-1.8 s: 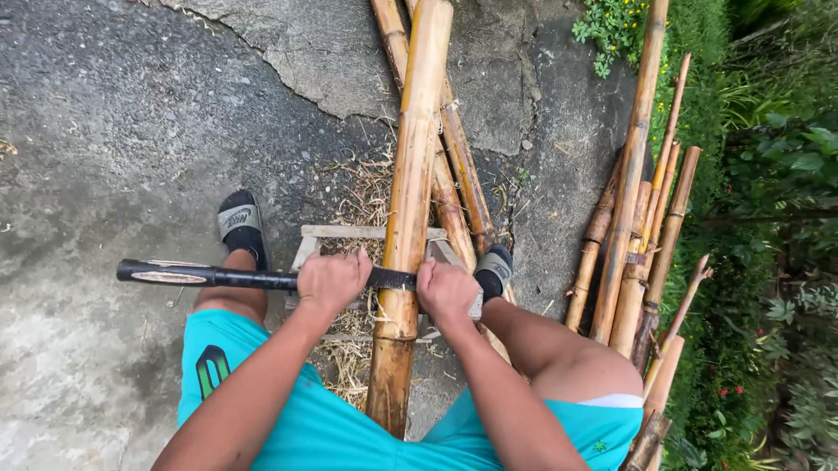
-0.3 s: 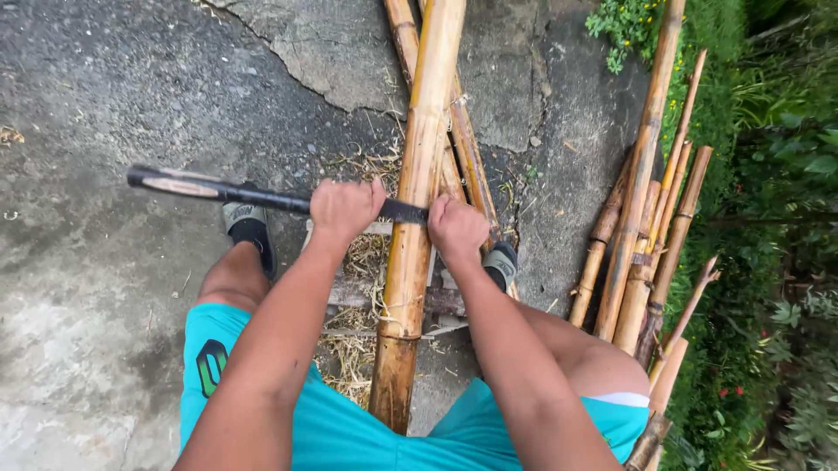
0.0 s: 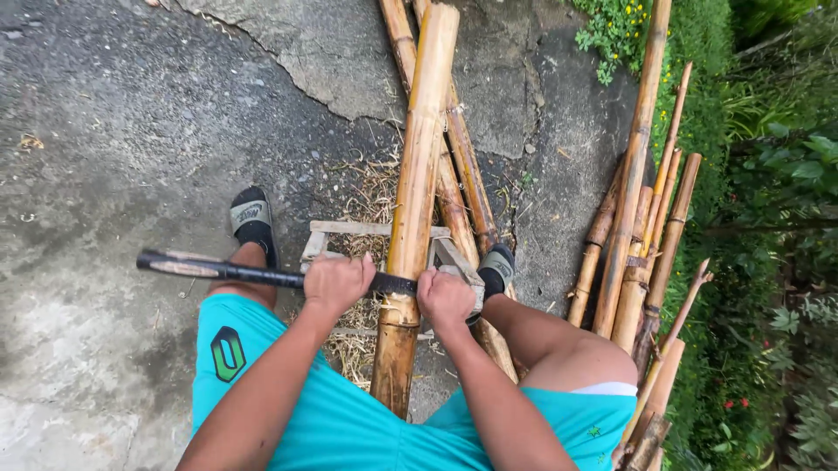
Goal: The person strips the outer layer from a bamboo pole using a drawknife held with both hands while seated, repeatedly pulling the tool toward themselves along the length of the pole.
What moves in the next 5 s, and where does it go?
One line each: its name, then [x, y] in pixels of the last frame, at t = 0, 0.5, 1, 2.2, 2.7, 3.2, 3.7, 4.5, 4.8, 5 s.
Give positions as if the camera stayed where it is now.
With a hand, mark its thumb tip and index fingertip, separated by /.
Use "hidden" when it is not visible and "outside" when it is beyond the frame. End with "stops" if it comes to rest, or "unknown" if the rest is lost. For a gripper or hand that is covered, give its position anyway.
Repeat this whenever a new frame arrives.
long black-handled drawknife: [291, 279] [297, 200] [287, 272] [293, 266] [295, 289] [294, 296] [296, 259] [298, 283] stops
left hand: [369, 253]/[353, 274] [378, 178]/[362, 204] [371, 250]/[357, 271] [372, 247]/[354, 270] [374, 264]/[360, 283] [371, 269]/[358, 287] [374, 227]/[361, 251] [380, 257]/[367, 275] stops
right hand: [430, 262]/[434, 282] [440, 191]/[444, 213] [434, 260]/[437, 280] [432, 257]/[435, 277] [434, 272]/[438, 291] [429, 274]/[432, 290] [434, 231]/[439, 249] [439, 265]/[443, 283] [436, 268]/[439, 285] [438, 274]/[439, 289]

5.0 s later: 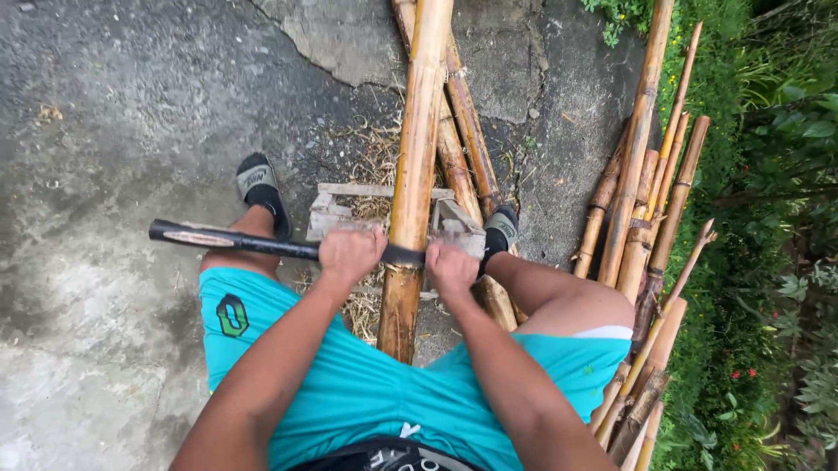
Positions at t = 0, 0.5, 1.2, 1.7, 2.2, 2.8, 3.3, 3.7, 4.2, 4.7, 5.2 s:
long black-handled drawknife: [301, 250] [300, 250] [296, 250] [298, 254] [302, 253] [312, 121] [328, 35] [327, 33] [329, 37] stops
left hand: [379, 224]/[365, 244] [372, 227]/[359, 248] [369, 221]/[358, 240] [373, 231]/[359, 252] [373, 224]/[360, 247] [396, 95]/[378, 122] [417, 15]/[395, 47] [417, 17]/[395, 51] stops
right hand: [437, 240]/[438, 256] [432, 232]/[438, 250] [427, 227]/[435, 243] [430, 239]/[437, 256] [433, 230]/[439, 250] [453, 115]/[454, 140] [478, 36]/[475, 66] [477, 43]/[471, 75] stops

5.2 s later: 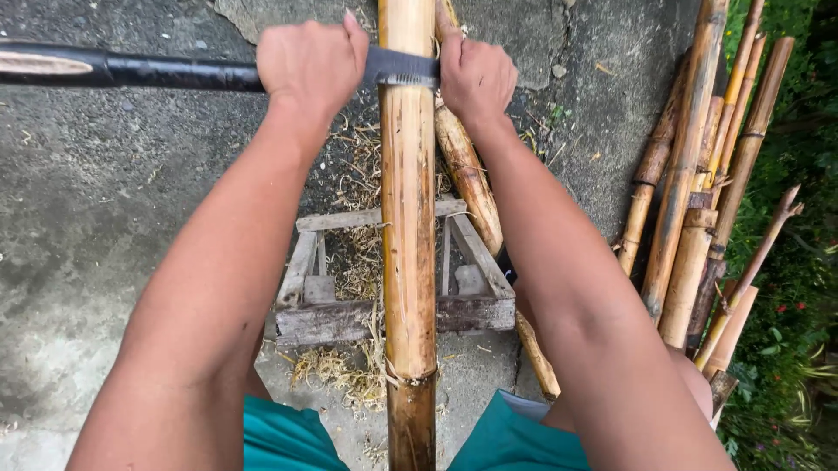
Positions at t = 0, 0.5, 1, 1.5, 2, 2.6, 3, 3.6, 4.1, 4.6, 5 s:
long black-handled drawknife: [229, 76] [229, 75] [228, 67] [214, 117] [240, 301] [226, 91] [228, 154] [241, 256] [230, 47] [237, 225] [259, 333]
left hand: [351, 17]/[332, 75] [355, 16]/[334, 73] [356, 14]/[334, 68] [355, 69]/[335, 117] [350, 248]/[334, 276] [357, 46]/[339, 87] [349, 110]/[333, 150] [345, 208]/[332, 236] [366, 5]/[343, 52] [357, 191]/[342, 219] [364, 291]/[348, 313]
right hand: [455, 32]/[456, 71] [457, 39]/[457, 80] [456, 35]/[458, 72] [454, 86]/[456, 123] [439, 242]/[443, 258] [455, 66]/[459, 93] [445, 121]/[450, 148] [438, 202]/[443, 227] [469, 35]/[468, 73] [447, 190]/[450, 212] [443, 278]/[447, 291]

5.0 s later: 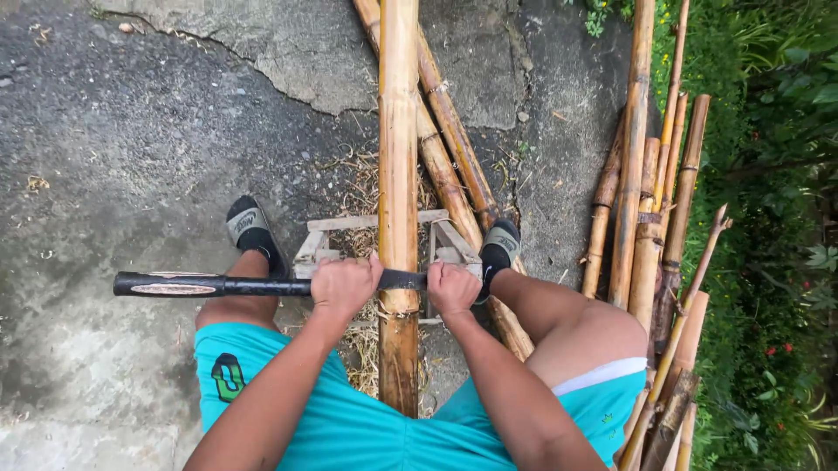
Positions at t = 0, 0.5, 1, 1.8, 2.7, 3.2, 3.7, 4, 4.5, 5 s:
long black-handled drawknife: [288, 287] [294, 225] [292, 241] [296, 258] [298, 92] [313, 107] [296, 217] [295, 282] [294, 135] [285, 143]
left hand: [376, 253]/[361, 274] [379, 209]/[363, 231] [376, 215]/[361, 235] [375, 241]/[363, 260] [395, 70]/[374, 101] [405, 94]/[383, 118] [389, 192]/[371, 215] [379, 246]/[361, 267] [386, 108]/[368, 132] [390, 120]/[371, 148]
right hand: [438, 256]/[440, 271] [444, 220]/[444, 237] [439, 228]/[441, 244] [439, 244]/[443, 262] [456, 94]/[456, 116] [457, 122]/[454, 140] [448, 205]/[446, 226] [440, 252]/[441, 268] [448, 127]/[448, 148] [449, 142]/[446, 168]

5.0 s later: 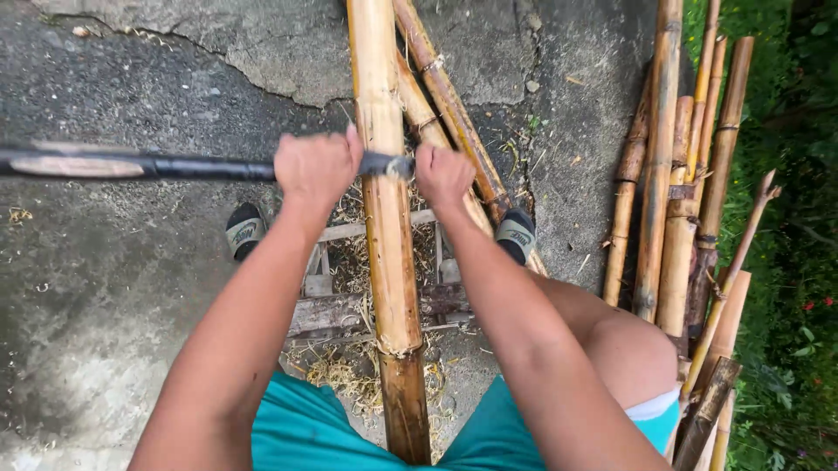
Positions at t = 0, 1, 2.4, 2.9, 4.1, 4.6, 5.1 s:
long black-handled drawknife: [236, 170] [262, 92] [243, 184] [261, 230] [259, 231] [264, 249] [259, 209]
left hand: [351, 129]/[335, 163] [371, 68]/[350, 101] [367, 154]/[350, 178] [366, 204]/[351, 229] [368, 210]/[353, 235] [359, 219]/[348, 244] [367, 190]/[351, 219]
right hand: [428, 141]/[429, 169] [439, 95]/[439, 113] [436, 166]/[439, 186] [435, 204]/[439, 220] [437, 215]/[439, 230] [427, 215]/[433, 227] [431, 193]/[435, 215]

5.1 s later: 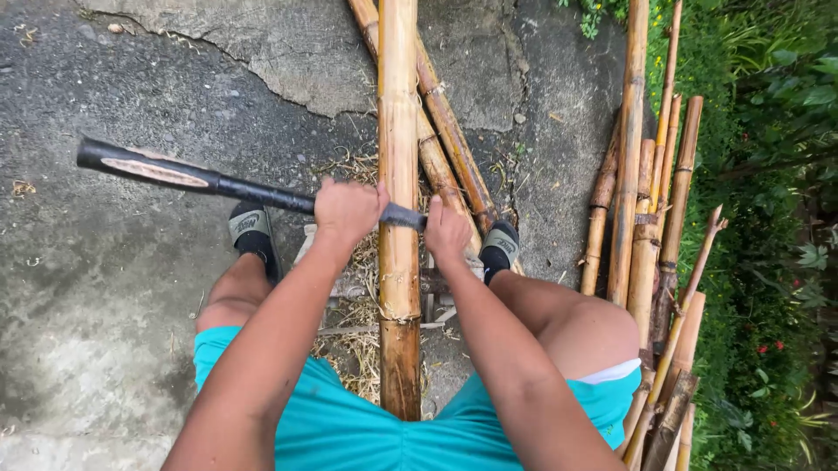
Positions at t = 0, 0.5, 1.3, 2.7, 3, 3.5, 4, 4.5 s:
long black-handled drawknife: [278, 198] [278, 216] [287, 228] [297, 236] [295, 245] [291, 250] [294, 236] [289, 242]
left hand: [381, 187]/[362, 213] [376, 211]/[361, 231] [384, 226]/[363, 247] [386, 248]/[377, 254] [390, 250]/[371, 269] [381, 241]/[360, 260] [383, 236]/[367, 249] [375, 236]/[359, 253]
right hand: [435, 199]/[435, 222] [430, 216]/[432, 239] [436, 241]/[432, 265] [442, 266]/[439, 280] [443, 272]/[442, 287] [435, 255]/[435, 272] [440, 251]/[439, 265] [436, 245]/[437, 264]

